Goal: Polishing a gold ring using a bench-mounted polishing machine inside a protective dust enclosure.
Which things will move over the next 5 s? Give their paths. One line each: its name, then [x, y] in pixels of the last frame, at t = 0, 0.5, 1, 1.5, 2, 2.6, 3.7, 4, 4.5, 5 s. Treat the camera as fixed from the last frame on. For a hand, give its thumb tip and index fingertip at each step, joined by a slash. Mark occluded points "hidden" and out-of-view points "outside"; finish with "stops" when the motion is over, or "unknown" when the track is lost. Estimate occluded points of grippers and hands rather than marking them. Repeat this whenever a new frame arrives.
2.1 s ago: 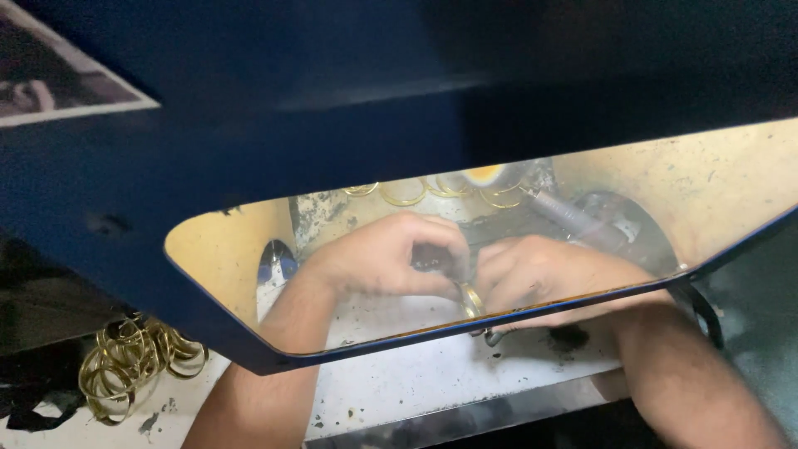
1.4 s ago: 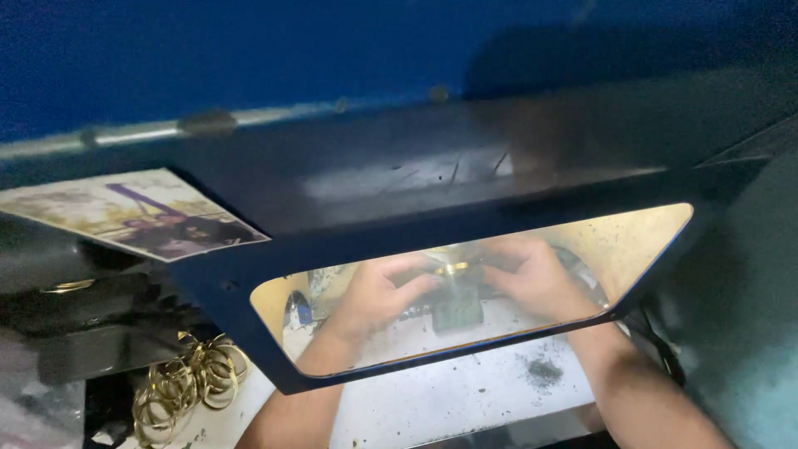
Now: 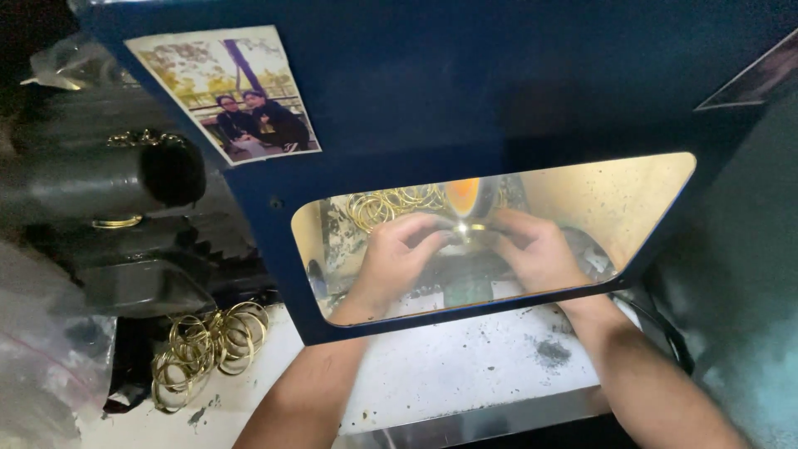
gold bangle ring: [466, 228] [465, 232] [455, 243] [432, 236] [424, 231] [426, 232] [459, 233] [456, 235] [464, 234] [464, 231]
green polishing compound block: [468, 291] [468, 291] [468, 291] [468, 291] [467, 262] [460, 245] [453, 291] stops
left hand: [452, 232]/[456, 225] [446, 217]/[454, 211] [451, 254]/[454, 235] [445, 247]/[438, 226] [432, 246]/[418, 205] [410, 238]/[389, 196] [437, 226]/[448, 215] [438, 227]/[448, 216] [442, 238]/[443, 223] [439, 230]/[441, 221]
right hand: [480, 234]/[474, 216] [485, 231]/[477, 224] [473, 244]/[465, 243] [465, 311]/[450, 271] [470, 273]/[457, 242] [455, 239]/[465, 242] [470, 229]/[466, 216] [477, 229]/[472, 224] [481, 242]/[477, 233] [482, 229]/[481, 242]

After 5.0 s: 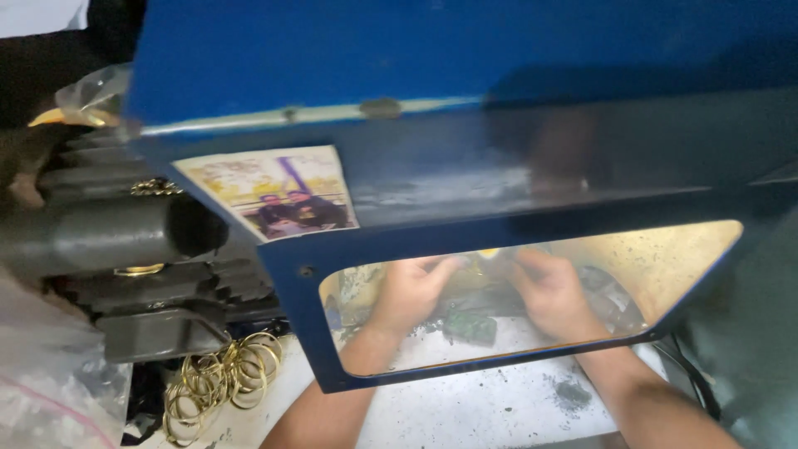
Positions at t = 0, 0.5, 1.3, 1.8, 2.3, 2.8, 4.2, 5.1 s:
left hand: [459, 266]/[460, 255] [443, 265]/[444, 251] [454, 273]/[452, 253] [461, 275]/[457, 250] [463, 280]/[460, 252] [470, 287]/[467, 253] [455, 268]/[461, 250] [462, 273]/[468, 257]
right hand: [501, 262]/[500, 276] [498, 289]/[489, 288] [510, 274]/[500, 273] [512, 269]/[514, 284] [510, 285]/[497, 279] [512, 276]/[504, 268] [517, 272]/[512, 275] [516, 283]/[503, 271]

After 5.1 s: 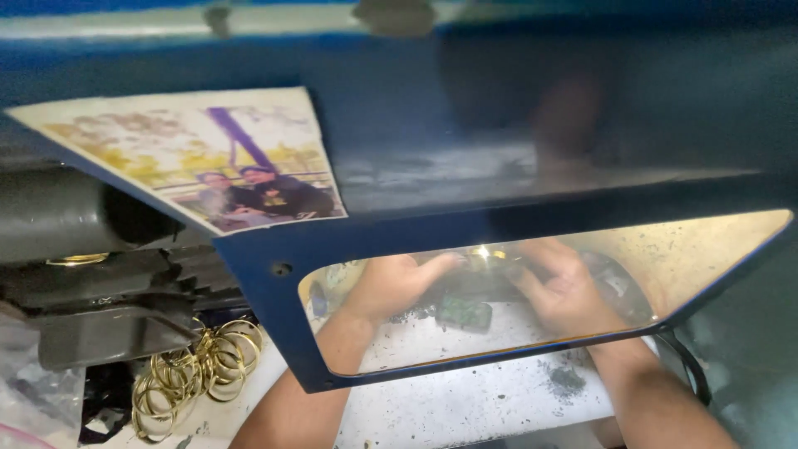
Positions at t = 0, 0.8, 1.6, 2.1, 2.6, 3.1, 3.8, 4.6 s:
left hand: [460, 257]/[465, 240] [471, 263]/[468, 241] [482, 281]/[476, 250] [481, 285]/[468, 252] [467, 281]/[461, 258] [463, 254]/[465, 244] [460, 254]/[460, 234] [460, 260]/[457, 232]
right hand: [515, 268]/[501, 255] [519, 255]/[515, 265] [516, 256]/[504, 253] [517, 252]/[521, 273] [519, 269]/[504, 262] [516, 258]/[506, 259] stops

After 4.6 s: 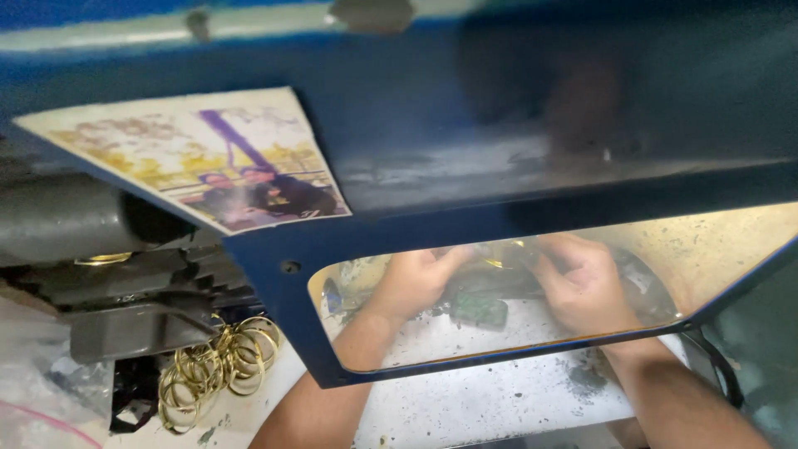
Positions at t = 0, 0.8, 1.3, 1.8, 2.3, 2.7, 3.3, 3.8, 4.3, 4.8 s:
gold bangle ring: [501, 256] [504, 253] [496, 254] [496, 255] [500, 260] [490, 256] [502, 255] [504, 263] [495, 255] [494, 271]
left hand: [475, 256]/[472, 228] [474, 258]/[464, 235] [462, 253]/[453, 241] [453, 254]/[439, 253] [481, 262]/[457, 239] [498, 279]/[478, 230] [500, 277]/[491, 238] [479, 269]/[480, 243] [469, 263]/[474, 242] [471, 254]/[468, 240]
right hand: [528, 254]/[517, 254] [536, 251]/[524, 251] [525, 247]/[524, 269] [516, 274]/[512, 274] [494, 280]/[497, 265] [498, 265]/[498, 255] [520, 242]/[518, 238] [535, 272]/[524, 264] [525, 248]/[519, 247] [518, 291]/[511, 281]

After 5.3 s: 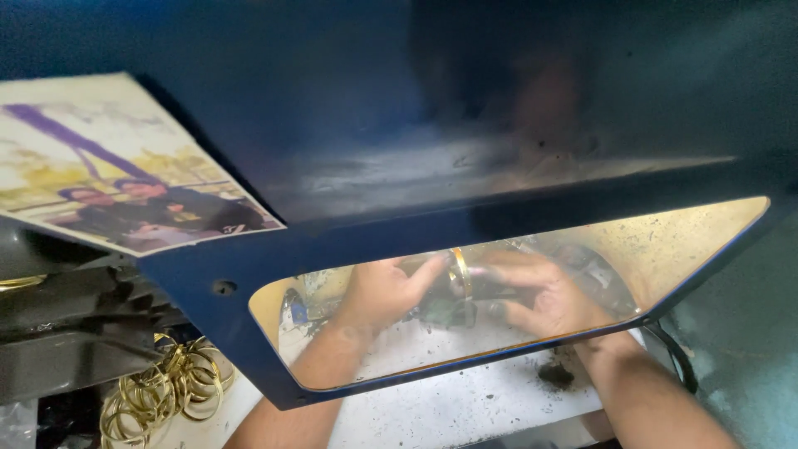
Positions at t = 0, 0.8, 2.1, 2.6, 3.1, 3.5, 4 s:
gold bangle ring: [461, 282] [468, 268] [465, 267] [469, 269] [466, 268] [460, 265] [458, 266]
left hand: [440, 259]/[434, 242] [459, 258]/[449, 239] [457, 254]/[442, 232] [456, 254]/[439, 231] [457, 262]/[439, 236] [456, 258]/[437, 236] [458, 249]/[434, 240]
right hand: [487, 304]/[456, 282] [498, 291]/[464, 273] [494, 288]/[469, 275] [492, 292]/[464, 276] [495, 286]/[465, 277] [488, 291]/[460, 268] [488, 287]/[460, 266]

